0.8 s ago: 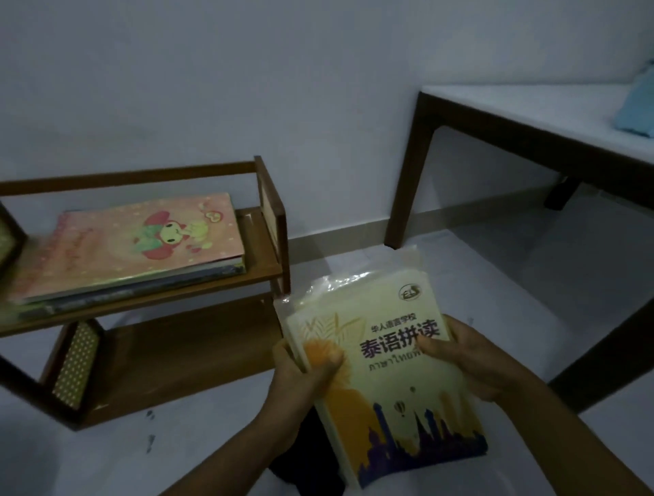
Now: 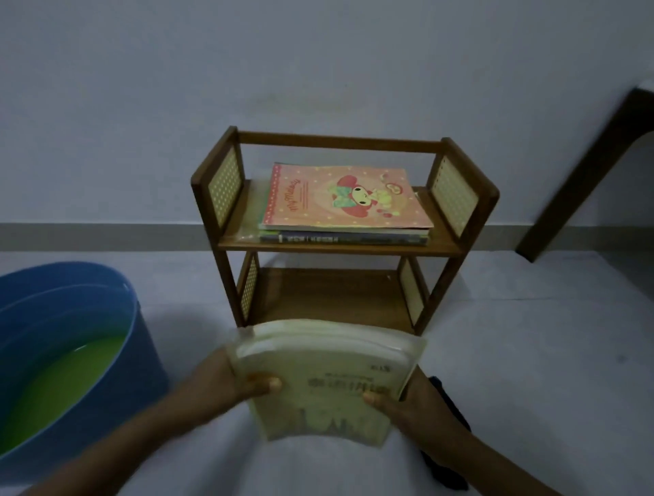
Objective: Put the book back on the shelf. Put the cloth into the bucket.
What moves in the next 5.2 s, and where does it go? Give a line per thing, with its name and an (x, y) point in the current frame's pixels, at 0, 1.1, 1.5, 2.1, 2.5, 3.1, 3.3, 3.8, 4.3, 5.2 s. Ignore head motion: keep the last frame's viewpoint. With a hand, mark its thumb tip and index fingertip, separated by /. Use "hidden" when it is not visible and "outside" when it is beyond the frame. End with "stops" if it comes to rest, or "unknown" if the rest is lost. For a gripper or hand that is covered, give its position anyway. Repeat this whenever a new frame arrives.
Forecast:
plastic-covered cream Thai language books: (327, 384) (299, 411) (307, 411) (327, 326) (330, 286) (333, 279) (290, 308) stops
dark navy cloth: (446, 435) (446, 435) (446, 435) (446, 435) (446, 435) (446, 435) (446, 435) (430, 435) (327, 341) (9, 446)
left hand: (281, 383)/(290, 358) (253, 410)/(247, 384) (250, 423)/(248, 389) (284, 335)/(283, 323) (288, 301)/(283, 286) (287, 329)/(264, 282) (288, 331)/(264, 290) (301, 383)/(281, 339) (316, 329)/(329, 315) outside
right hand: (366, 396)/(373, 355) (368, 416)/(376, 378) (386, 429)/(381, 401) (381, 333)/(381, 328) (375, 310)/(374, 293) (376, 334)/(387, 303) (375, 343)/(386, 307) (412, 416)/(428, 409) (329, 297)/(316, 294) outside/(5, 318)

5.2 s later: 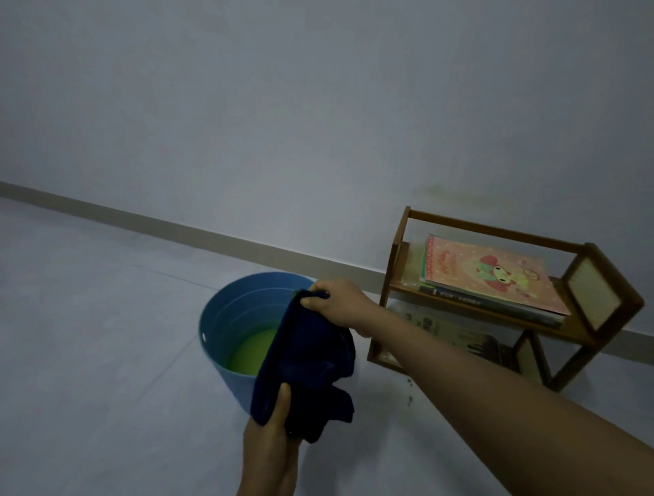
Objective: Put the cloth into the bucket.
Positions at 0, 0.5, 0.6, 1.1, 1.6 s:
dark navy cloth: (307, 366) (279, 389) (270, 392) (278, 407) (271, 419)
left hand: (289, 376)/(279, 364) (261, 376)/(257, 376) (265, 376)/(261, 376) (265, 398)/(261, 382) (272, 382)/(259, 380)
right hand: (302, 297)/(305, 300) (263, 354)/(265, 328) (264, 363)/(264, 343) (289, 376)/(285, 366) (290, 373)/(289, 370)

